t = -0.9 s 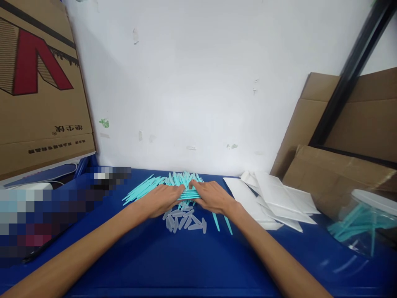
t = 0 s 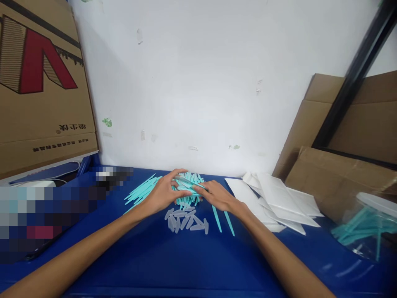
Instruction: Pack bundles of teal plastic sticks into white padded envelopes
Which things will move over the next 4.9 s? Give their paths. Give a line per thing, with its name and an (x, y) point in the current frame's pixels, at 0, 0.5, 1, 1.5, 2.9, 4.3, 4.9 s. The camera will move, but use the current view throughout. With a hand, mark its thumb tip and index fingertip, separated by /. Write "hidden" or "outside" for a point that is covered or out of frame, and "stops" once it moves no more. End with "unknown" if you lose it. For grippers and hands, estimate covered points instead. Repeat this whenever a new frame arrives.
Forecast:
bundle of teal plastic sticks: (189, 190) (189, 189) (190, 189) (190, 189) (204, 187) (195, 186) (214, 176)
left hand: (192, 191)/(190, 173) (190, 187)/(187, 187) (189, 186)/(187, 187) (189, 188)/(190, 184) (192, 195)/(196, 192) (195, 192)/(191, 192) (189, 191)/(187, 192)
right hand: (195, 186)/(203, 200) (195, 186)/(205, 201) (195, 187)/(205, 200) (196, 187)/(208, 199) (210, 182)/(220, 200) (201, 184)/(212, 192) (219, 174)/(230, 188)

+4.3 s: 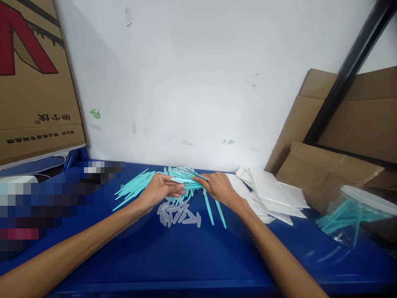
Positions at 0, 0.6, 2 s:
bundle of teal plastic sticks: (189, 180) (208, 170) (196, 181)
right hand: (195, 178)/(205, 187) (213, 168)/(224, 182) (202, 172)/(207, 194)

